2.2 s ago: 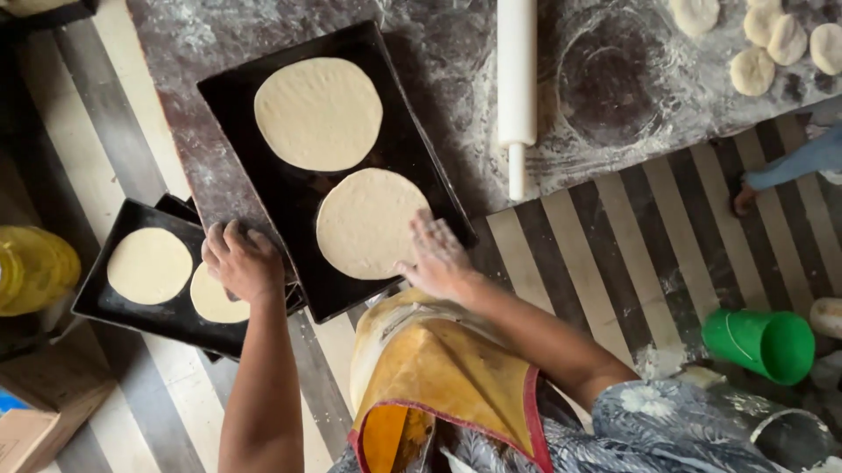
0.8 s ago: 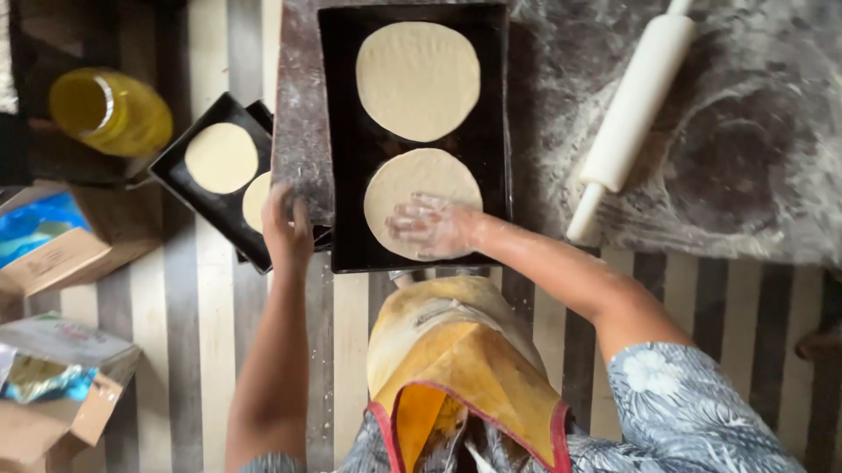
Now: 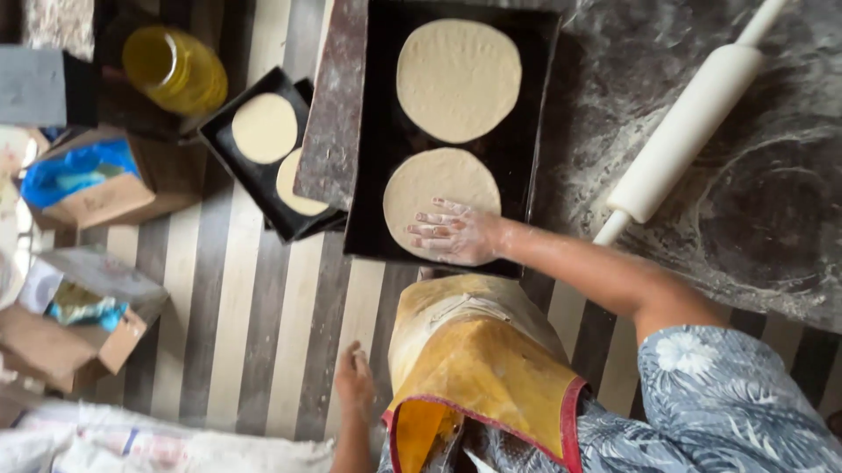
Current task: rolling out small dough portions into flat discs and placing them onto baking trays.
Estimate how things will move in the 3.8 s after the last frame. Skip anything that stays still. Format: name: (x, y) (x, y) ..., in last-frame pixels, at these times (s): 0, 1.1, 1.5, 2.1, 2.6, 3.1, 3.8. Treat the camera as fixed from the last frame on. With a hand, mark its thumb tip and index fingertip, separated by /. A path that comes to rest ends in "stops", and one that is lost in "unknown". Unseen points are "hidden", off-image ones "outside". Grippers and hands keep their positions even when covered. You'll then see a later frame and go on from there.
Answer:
black rectangular baking tray: (450, 138) (483, 154) (476, 143) (469, 147) (413, 154) (235, 236) (304, 161)
round flat dough disc: (442, 204) (486, 215) (479, 204) (469, 207) (434, 212) (262, 267) (292, 195)
larger flat dough disc: (459, 80) (497, 97) (487, 83) (480, 83) (380, 94) (181, 180) (286, 117)
left hand: (359, 350)/(357, 340) (422, 212)/(430, 198) (414, 206)/(417, 187) (379, 221)/(366, 208) (363, 257)/(364, 259) (211, 315)/(216, 324) (242, 206)/(240, 211)
right hand: (439, 259)/(415, 240) (522, 281)/(526, 259) (521, 282)/(526, 258) (575, 270)/(581, 251) (539, 232)/(534, 213) (422, 198)/(431, 161) (397, 217)/(420, 182)

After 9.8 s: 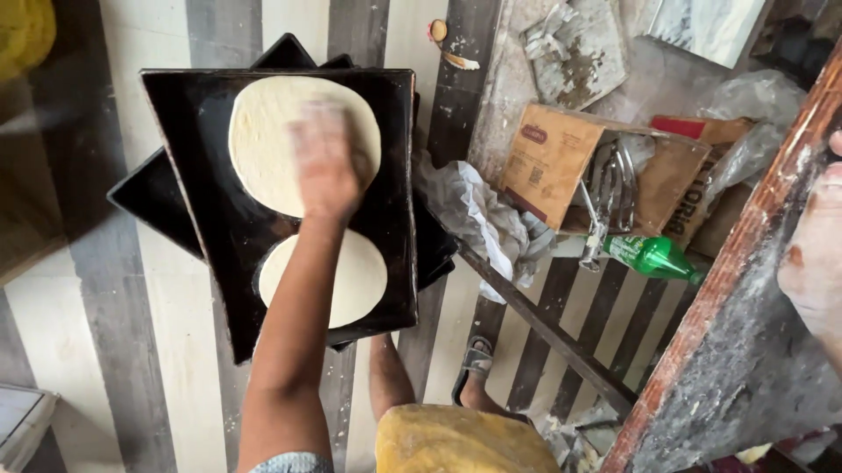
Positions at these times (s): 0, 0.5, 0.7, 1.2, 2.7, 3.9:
larger flat dough disc: (304, 146) (288, 159) (274, 164) (266, 170) (265, 157) (493, 346)
left hand: (350, 142)/(316, 100) (287, 130)/(236, 92) (263, 127)/(228, 85) (285, 139)/(257, 99) (190, 128)/(189, 92) (392, 425)/(378, 401)

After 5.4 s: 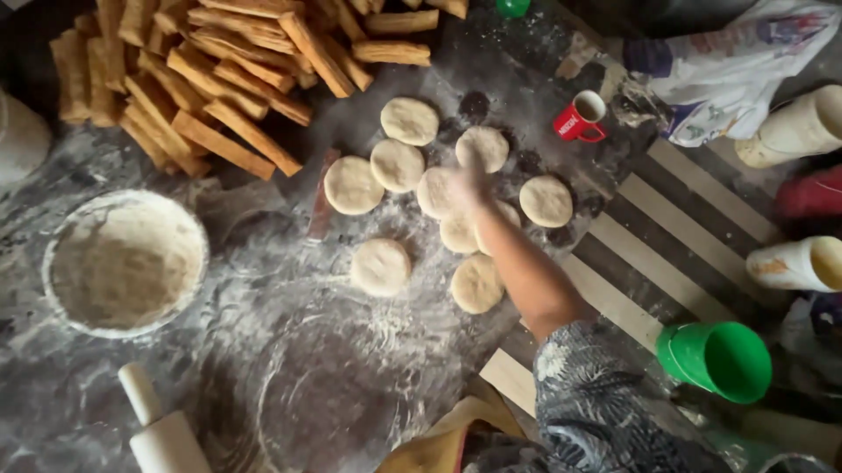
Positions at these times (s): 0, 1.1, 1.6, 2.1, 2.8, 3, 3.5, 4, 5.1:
small round dough portion: (482, 148) (298, 365) (281, 395) (281, 375) (291, 375) (302, 370) (308, 366) (309, 365) (313, 380)
left hand: (310, 420)/(304, 411) (264, 375)/(273, 349) (243, 414)/(252, 383) (260, 386)/(267, 357) (243, 348)/(212, 333) (276, 325)/(232, 309) (302, 304)/(261, 283) (332, 302)/(292, 280) (304, 359)/(261, 345)
right hand: (451, 151)/(461, 139) (207, 207)/(192, 198) (252, 178)/(244, 175) (402, 299)/(393, 297) (381, 282)/(371, 267) (384, 286)/(374, 276) (384, 280)/(376, 272) (386, 280)/(376, 271) (380, 287)/(370, 276)

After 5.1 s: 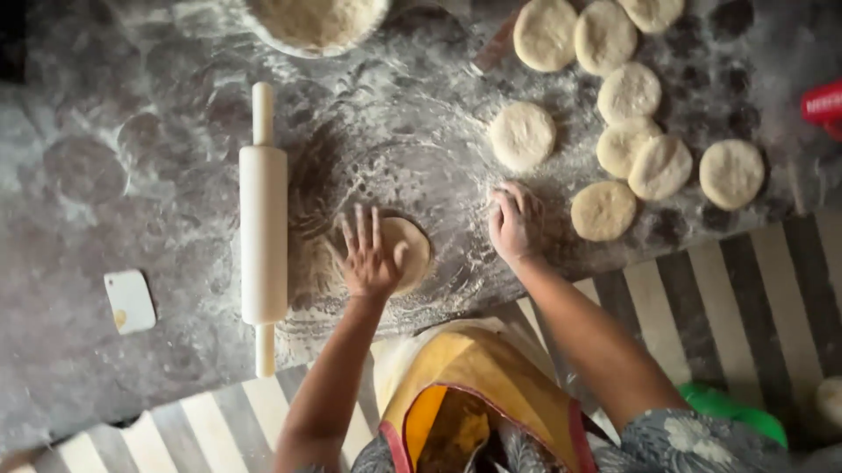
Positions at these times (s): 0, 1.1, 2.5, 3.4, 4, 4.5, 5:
small round dough portion: (392, 255) (324, 259) (350, 246) (371, 174) (371, 174) (371, 174) (334, 217)
white rolling pin: (263, 235) (188, 232) (217, 209) (381, 188) (400, 227) (366, 214) (252, 282)
left hand: (398, 233)/(367, 201) (204, 259)/(163, 246) (246, 293)/(196, 281) (286, 218)/(284, 203) (302, 269)/(303, 256) (275, 244)/(271, 227) (242, 356)/(236, 351)
right hand: (496, 208)/(494, 194) (275, 266)/(273, 223) (320, 258)/(319, 221) (514, 119)/(515, 134) (519, 154)/(525, 172) (490, 132)/(496, 149) (350, 163)/(351, 157)

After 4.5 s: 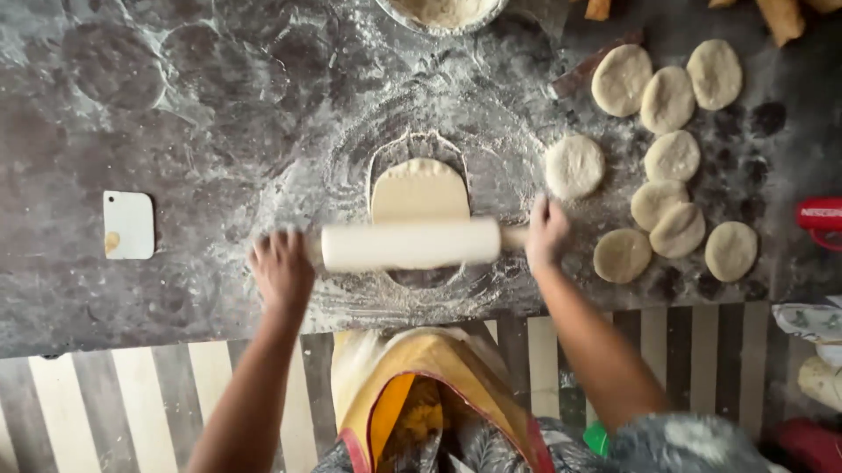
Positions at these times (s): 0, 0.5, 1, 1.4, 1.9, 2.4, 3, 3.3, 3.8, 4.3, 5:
small round dough portion: (420, 210) (374, 239) (414, 227) (412, 241) (412, 241) (412, 241) (412, 241) (412, 241) (394, 227) (429, 229) (398, 245)
white rolling pin: (410, 244) (271, 281) (257, 277) (259, 283) (389, 305) (409, 205) (414, 200) (411, 269) (281, 276) (262, 270) (271, 270)
left hand: (297, 249)/(296, 231) (228, 361)/(222, 355) (227, 358)/(217, 354) (230, 366)/(222, 361) (290, 332)/(289, 320) (305, 217)/(306, 202) (302, 209)/(308, 195) (304, 282)/(309, 263) (251, 369)/(239, 368) (229, 360)/(222, 355) (228, 357)/(220, 347)
right hand: (539, 192)/(538, 207) (396, 187)/(398, 181) (442, 215)/(438, 203) (418, 252)/(429, 228) (530, 240)/(522, 241) (542, 167)/(540, 179) (546, 159)/(545, 173) (534, 215)/(535, 227) (406, 191)/(417, 175) (453, 209)/(448, 205) (431, 245)/(457, 221)

